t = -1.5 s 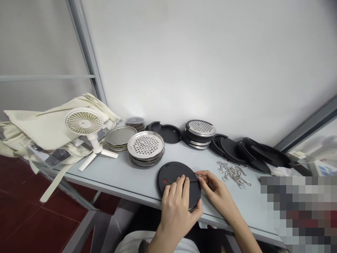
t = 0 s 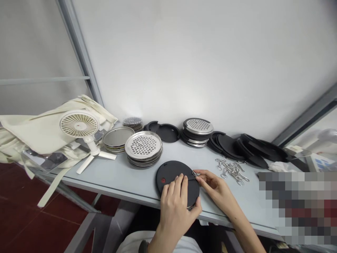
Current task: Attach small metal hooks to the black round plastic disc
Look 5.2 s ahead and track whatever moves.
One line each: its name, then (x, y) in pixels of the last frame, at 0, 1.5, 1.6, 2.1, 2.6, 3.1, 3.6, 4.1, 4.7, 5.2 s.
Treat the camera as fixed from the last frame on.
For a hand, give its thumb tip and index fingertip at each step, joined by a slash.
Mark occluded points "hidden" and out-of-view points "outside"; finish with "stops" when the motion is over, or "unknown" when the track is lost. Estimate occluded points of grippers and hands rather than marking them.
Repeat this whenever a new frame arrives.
left hand: (193, 195)/(188, 177) (193, 195)/(188, 177) (194, 195)/(188, 177) (193, 195)/(189, 178) (193, 195)/(188, 177) (193, 196)/(188, 177) (194, 196)/(188, 177) (193, 195)/(189, 176) (194, 176)/(197, 173) (194, 174)/(196, 172)
right hand: (197, 178)/(193, 173) (198, 177)/(193, 172) (198, 177)/(193, 172) (200, 176)/(195, 172) (198, 177)/(193, 172) (198, 178)/(193, 173) (197, 178)/(193, 173) (198, 177)/(194, 172) (197, 175)/(195, 175) (199, 172)/(200, 178)

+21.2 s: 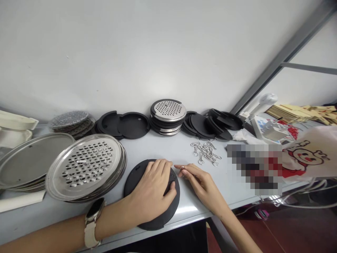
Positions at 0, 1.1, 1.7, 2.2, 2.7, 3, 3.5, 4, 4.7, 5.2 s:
small metal hook: (177, 167) (175, 175) (177, 175) (179, 176) (179, 176) (177, 177) (176, 179) (177, 180) (177, 178) (178, 176)
left hand: (172, 182)/(176, 171) (172, 181)/(176, 172) (173, 181)/(178, 177) (172, 184)/(179, 178) (166, 180)/(174, 182) (170, 179)/(174, 179) (173, 181)/(179, 178) stops
right hand: (185, 170)/(176, 170) (180, 175)/(175, 174) (180, 177)/(182, 184) (179, 179)/(178, 183) (179, 180)/(183, 189) (179, 179)/(184, 190) (179, 180)/(185, 192) (179, 178)/(180, 190) (180, 177)/(184, 188) (179, 179)/(184, 189)

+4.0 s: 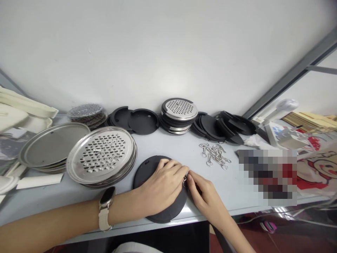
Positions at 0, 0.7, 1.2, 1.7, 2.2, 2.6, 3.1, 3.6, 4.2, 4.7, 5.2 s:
left hand: (182, 180)/(189, 179) (181, 179)/(188, 178) (181, 179)/(190, 177) (180, 179)/(190, 178) (183, 178)/(186, 172) (183, 178)/(186, 174) (181, 178)/(186, 174) (179, 179)/(186, 177) (179, 179)/(187, 177) (180, 180)/(187, 178) (180, 181)/(186, 182)
right hand: (187, 176)/(188, 187) (188, 175)/(191, 186) (187, 177)/(191, 188) (187, 177)/(188, 186) (188, 176)/(191, 188) (189, 175)/(191, 187) (189, 178)/(190, 187) (186, 177)/(191, 189) (186, 178)/(192, 190) (187, 180)/(192, 191) (188, 180)/(192, 193)

